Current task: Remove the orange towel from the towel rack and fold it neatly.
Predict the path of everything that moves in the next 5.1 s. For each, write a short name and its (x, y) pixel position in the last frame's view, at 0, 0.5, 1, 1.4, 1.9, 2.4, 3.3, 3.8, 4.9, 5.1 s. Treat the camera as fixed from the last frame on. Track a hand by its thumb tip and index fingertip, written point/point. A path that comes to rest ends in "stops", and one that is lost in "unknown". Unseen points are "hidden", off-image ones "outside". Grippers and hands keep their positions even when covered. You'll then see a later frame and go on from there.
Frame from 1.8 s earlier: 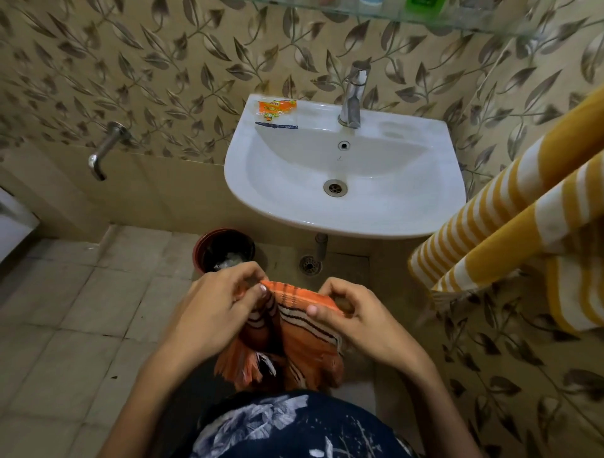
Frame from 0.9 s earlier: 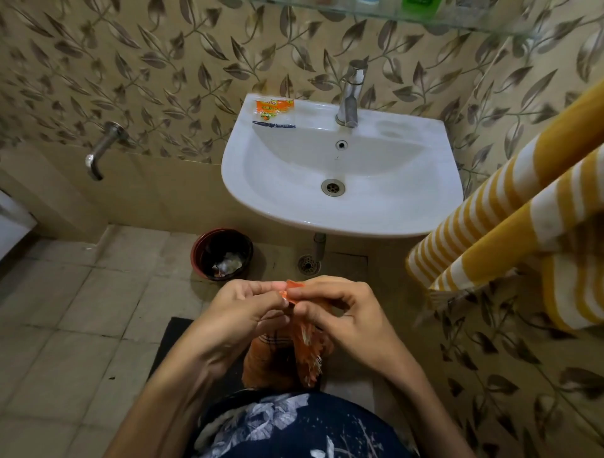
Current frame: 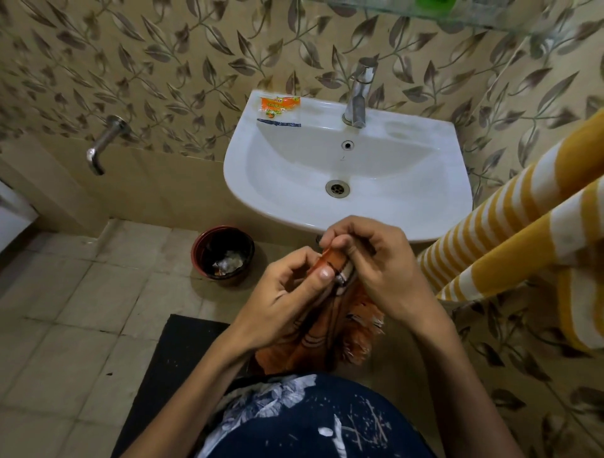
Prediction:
orange plaid towel: (321, 326) (347, 260) (307, 313) (300, 307) (330, 334) (302, 348) (326, 374) (367, 358) (323, 379) (325, 376)
left hand: (332, 269)/(328, 283) (322, 264)/(326, 270) (286, 258)/(295, 258) (280, 270)/(276, 279) (269, 258)/(286, 258) (276, 267)/(292, 263) (320, 334)/(316, 334) (337, 331)/(343, 325) (321, 306)/(316, 312) (319, 323)/(295, 336)
right hand: (333, 234)/(320, 239) (398, 151)/(386, 152) (274, 272)/(287, 247) (318, 236)/(296, 234) (369, 262)/(363, 231) (277, 288)/(291, 275) (353, 302)/(366, 331) (409, 267)/(401, 296) (319, 305)/(333, 315) (337, 286)/(343, 307)

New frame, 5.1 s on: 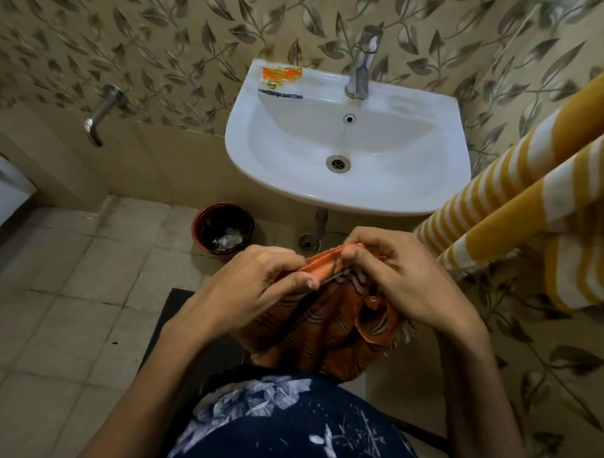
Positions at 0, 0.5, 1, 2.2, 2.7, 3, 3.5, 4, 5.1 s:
orange plaid towel: (326, 321) (318, 287) (315, 331) (329, 311) (347, 304) (335, 302) (305, 320) (297, 289) (286, 314)
left hand: (321, 273)/(298, 288) (316, 299)/(311, 302) (313, 309)/(292, 316) (327, 299)/(280, 312) (307, 296)/(258, 310) (285, 277)/(244, 295) (297, 280)/(253, 294) (273, 262)/(258, 285) (305, 275)/(292, 280)
right hand: (339, 240)/(343, 262) (286, 326)/(290, 283) (296, 308)/(308, 294) (326, 282)/(338, 287) (366, 253)/(378, 262) (373, 262)/(374, 267) (286, 280)/(288, 278) (331, 253)/(329, 242) (291, 300)/(289, 267)

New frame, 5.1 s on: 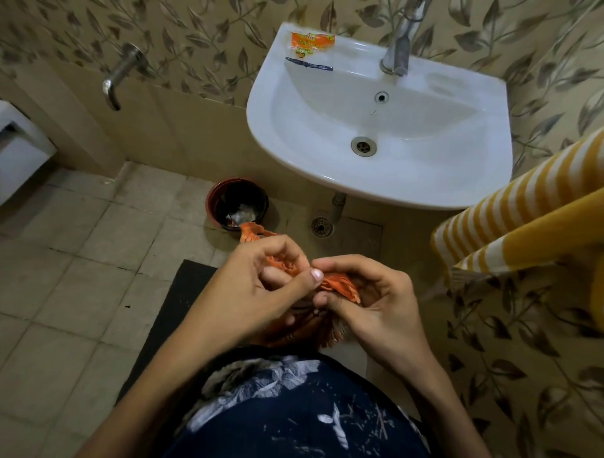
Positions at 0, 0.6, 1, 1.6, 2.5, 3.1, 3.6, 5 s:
orange plaid towel: (304, 312) (316, 278) (318, 290) (325, 288) (335, 288) (339, 289) (327, 274) (324, 274)
left hand: (329, 272)/(313, 275) (275, 240)/(262, 275) (258, 291)/(228, 290) (233, 238)/(234, 235) (253, 233)/(254, 239) (246, 259)/(250, 244) (215, 210)/(214, 205) (267, 262)/(307, 257)
right hand: (310, 295)/(312, 261) (381, 260)/(396, 249) (399, 256)/(416, 250) (427, 264)/(422, 255) (443, 260)/(437, 262) (444, 263)/(441, 260) (427, 246)/(419, 242) (380, 240)/(364, 226)

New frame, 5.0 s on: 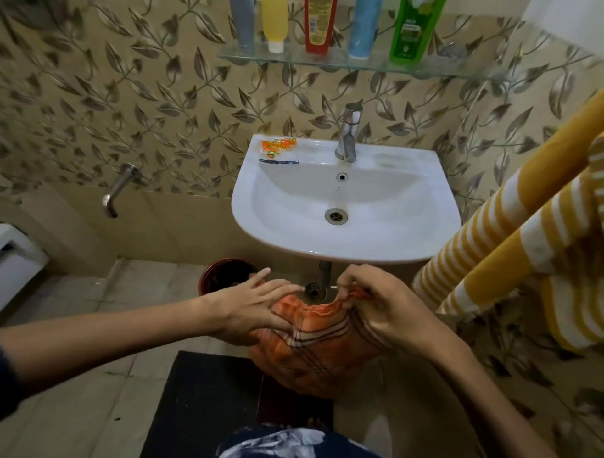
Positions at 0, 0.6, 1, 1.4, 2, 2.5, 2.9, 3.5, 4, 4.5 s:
orange plaid towel: (316, 342) (325, 341) (310, 318) (307, 300) (314, 320) (340, 297) (341, 295) (344, 240) (336, 211) (400, 128)
left hand: (264, 339)/(300, 328) (316, 317)/(321, 317) (284, 309)/(312, 281) (302, 257)/(310, 251) (274, 260)/(274, 251) (283, 255)/(294, 250) (292, 240)/(301, 253) (321, 220)/(303, 155) (305, 156)/(308, 149) (362, 68)/outside
right hand: (355, 303)/(337, 295) (394, 254)/(390, 253) (403, 273)/(373, 269) (304, 340)/(312, 291) (339, 268)/(350, 266) (377, 266)/(376, 262) (402, 246)/(394, 230) (323, 280)/(387, 163) (349, 187)/(396, 121) (460, 77)/outside

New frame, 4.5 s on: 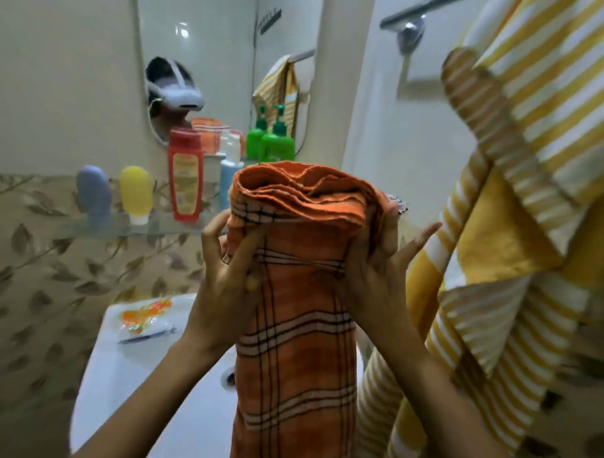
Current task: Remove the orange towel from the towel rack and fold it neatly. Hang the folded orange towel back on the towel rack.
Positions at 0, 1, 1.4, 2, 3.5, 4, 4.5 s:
orange plaid towel: (300, 312) (421, 90) (435, 126) (421, 132) (440, 144) (419, 142) (429, 125)
left hand: (248, 260)/(272, 217) outside (415, 4)/(424, 16) (444, 0)/(426, 36) outside/(409, 16) outside outside
right hand: (329, 254)/(369, 202) outside outside outside outside outside/(514, 6) outside

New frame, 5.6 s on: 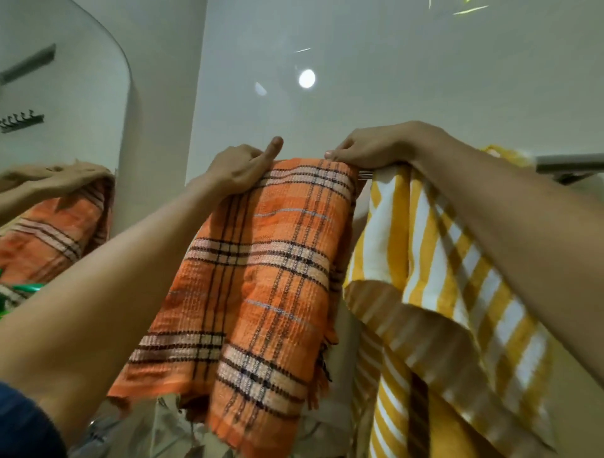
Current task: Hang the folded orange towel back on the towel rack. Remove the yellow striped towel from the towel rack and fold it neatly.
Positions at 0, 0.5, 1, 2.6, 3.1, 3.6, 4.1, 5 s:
orange plaid towel: (260, 293) (280, 292) (226, 267) (226, 267) (226, 267) (226, 267) hidden hidden
yellow and white striped towel: (439, 307) (441, 309) (444, 310) outside hidden hidden hidden hidden
left hand: (280, 136)/(259, 180) (351, 153)/(361, 155) (423, 131)/(404, 177) outside unknown

